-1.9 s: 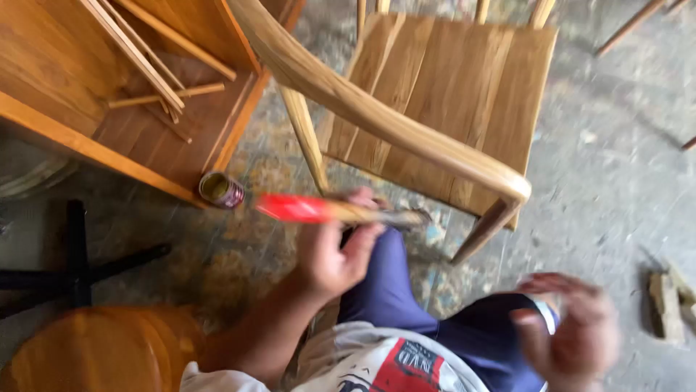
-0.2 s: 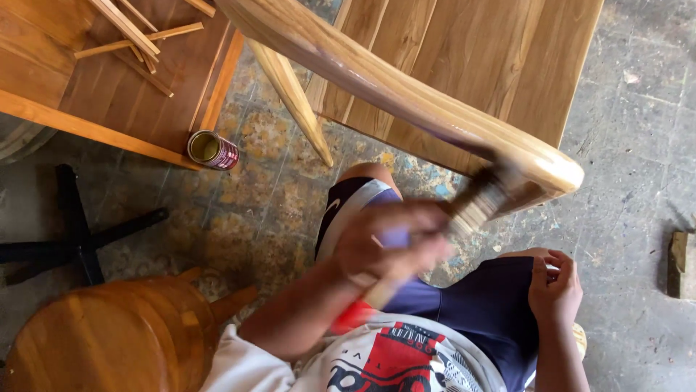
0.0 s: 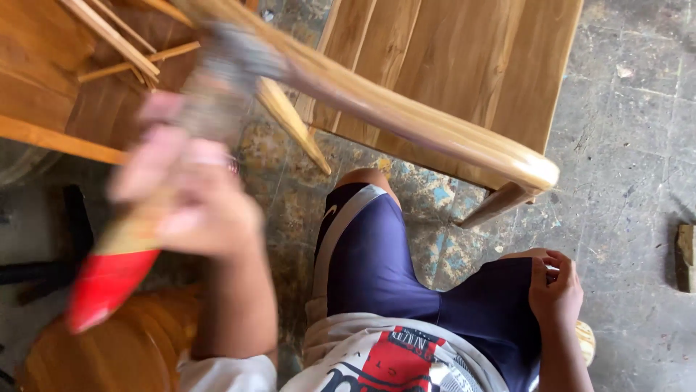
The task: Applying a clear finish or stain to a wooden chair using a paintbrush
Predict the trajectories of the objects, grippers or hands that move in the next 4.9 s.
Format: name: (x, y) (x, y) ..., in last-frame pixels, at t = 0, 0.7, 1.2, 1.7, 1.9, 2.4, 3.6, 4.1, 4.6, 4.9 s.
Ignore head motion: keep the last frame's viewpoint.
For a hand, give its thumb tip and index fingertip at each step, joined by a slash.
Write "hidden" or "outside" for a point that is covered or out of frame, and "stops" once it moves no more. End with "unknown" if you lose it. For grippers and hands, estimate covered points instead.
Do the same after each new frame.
paintbrush with red-tipped wooden handle: (172, 174) (249, 38) (341, 237) (577, 336) (660, 274) outside (579, 274) (544, 277) (510, 275) (493, 269)
left hand: (210, 154)/(188, 163) (323, 47)/(309, 43) (345, 227)/(384, 181) (489, 354)/(515, 349) (449, 306)/(467, 298) (445, 271)/(462, 264) (442, 285)/(439, 280) (453, 286)/(439, 277) (461, 283)/(443, 283) (448, 285)/(435, 284)
right hand: (539, 260)/(547, 253) (527, 259)/(533, 254) (546, 261)/(546, 257) (589, 342)/(572, 298) outside/(681, 263) outside (578, 261)/(579, 266) (549, 269)/(550, 282) (514, 264)/(516, 262) (496, 265)/(496, 263)

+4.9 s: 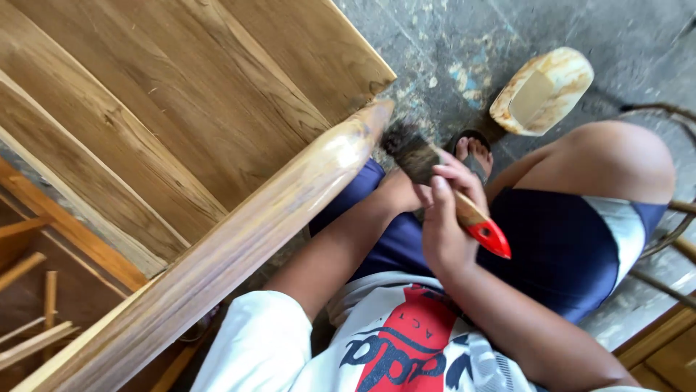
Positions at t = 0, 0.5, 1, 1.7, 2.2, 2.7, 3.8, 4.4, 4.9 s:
paintbrush with red-tipped wooden handle: (444, 187) (495, 233) (396, 338) (546, 11) outside (323, 5) outside (274, 5) (255, 34)
left hand: (435, 184)/(427, 191) (442, 183)/(434, 184) (444, 181)/(435, 178) (465, 213)/(452, 208) (489, 338)/(465, 312) (396, 353)/(386, 332) (381, 377)/(376, 368) (380, 365)/(376, 359) (378, 354)/(373, 351)
right hand: (442, 183)/(440, 175) (502, 241)/(492, 231) (397, 362)/(406, 342) (499, 33)/(501, 19) outside (335, 27)/(330, 18) outside (280, 30)/(281, 30) (259, 53)/(271, 50)

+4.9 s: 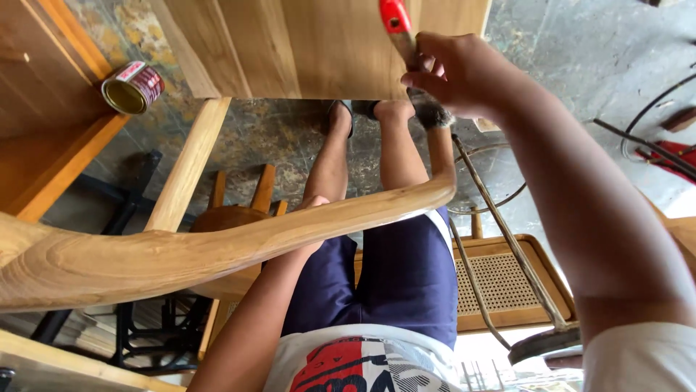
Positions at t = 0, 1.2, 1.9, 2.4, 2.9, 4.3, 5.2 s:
paintbrush with red-tipped wooden handle: (413, 63) (438, 210) (400, 171) (422, 280) (368, 249) (355, 146) (356, 141)
left hand: (319, 222)/(314, 218) (339, 240)/(334, 227) (278, 228)/(277, 210) (350, 265)/(357, 246) (384, 249)/(380, 231) (381, 155)/(387, 134) (375, 156)/(388, 139)
right hand: (408, 82)/(413, 80) (445, 200)/(440, 196) (407, 174)/(400, 161) (416, 274)/(420, 261) (394, 286)/(396, 249) (407, 258)/(408, 248) (414, 256)/(415, 247)

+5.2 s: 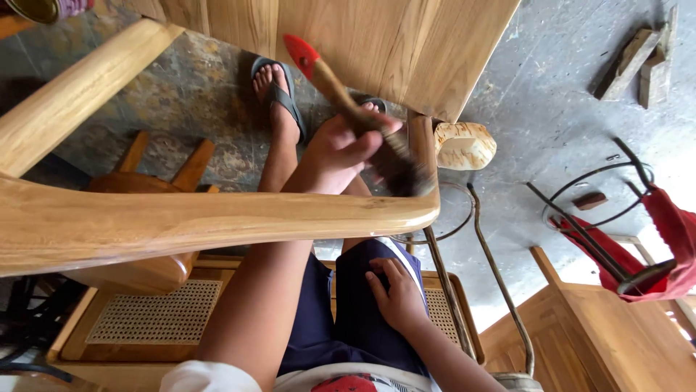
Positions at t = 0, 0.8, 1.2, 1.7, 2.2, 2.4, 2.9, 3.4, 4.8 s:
paintbrush with red-tipped wooden handle: (355, 115) (334, 340) (505, 75) (408, 100) (472, 86) (379, 120) (354, 117) (442, 129) (264, 28)
left hand: (375, 139)/(392, 125) (379, 345)/(372, 321) (528, 94)/(499, 82) (445, 149)/(425, 156) (500, 133)/(491, 131) (423, 160)/(408, 157) (393, 168)/(384, 168) (440, 167)/(430, 153) (286, 77)/(265, 28)
right hand: (370, 274)/(371, 264) (375, 276)/(374, 266) (378, 276)/(377, 267) (383, 274)/(381, 266) (367, 267)/(366, 260) (356, 261)/(354, 254) (330, 247)/(330, 241) (325, 245)/(326, 240) (314, 247)/(313, 243)

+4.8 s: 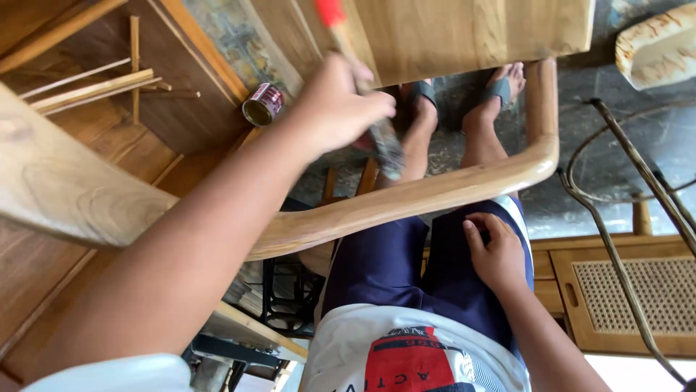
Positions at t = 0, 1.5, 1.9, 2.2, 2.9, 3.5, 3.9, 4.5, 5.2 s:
paintbrush with red-tipped wooden handle: (363, 87) (366, 122) (261, 280) (339, 334) (641, 232) (557, 281) (590, 158) (526, 205) (467, 200)
left hand: (383, 111)/(365, 84) (407, 134)/(409, 131) (316, 244)/(307, 243) (364, 294)/(338, 299) (659, 224)/outside (591, 286)/(582, 249) (414, 252)/(412, 230) (364, 229)/(364, 220) (347, 225)/(342, 217)
right hand: (468, 223)/(467, 220) (478, 221)/(477, 217) (527, 226)/(528, 224) (527, 230)/(528, 224) (553, 235)/(557, 224) (557, 268)/(570, 248) (578, 140)/(584, 132) (550, 196)/(544, 178) (482, 198)/(467, 186)

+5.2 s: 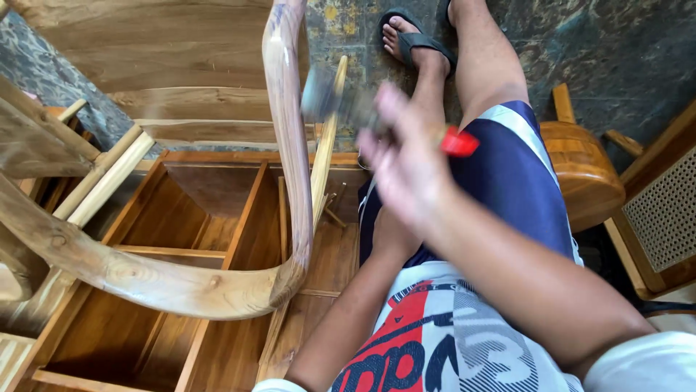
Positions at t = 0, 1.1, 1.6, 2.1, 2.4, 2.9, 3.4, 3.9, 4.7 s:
paintbrush with red-tipped wooden handle: (386, 118) (309, 295) (272, 303) (249, 315) (203, 281) (205, 257) (217, 248) (219, 238) (223, 248)
left hand: (418, 208)/(415, 203) (381, 243)/(378, 239) (409, 251)/(414, 242) (376, 264)/(380, 255) (394, 269)/(399, 259) (435, 289)/(440, 277) (454, 298)/(460, 284) (450, 306)/(455, 290) (440, 307)/(445, 292)
right hand: (382, 106)/(380, 106) (301, 292)/(280, 294) (278, 296)/(255, 298) (258, 309)/(245, 304) (208, 293)/(215, 275) (213, 275)/(221, 258) (226, 264)/(233, 251) (237, 254)/(238, 247) (232, 265)/(242, 252)

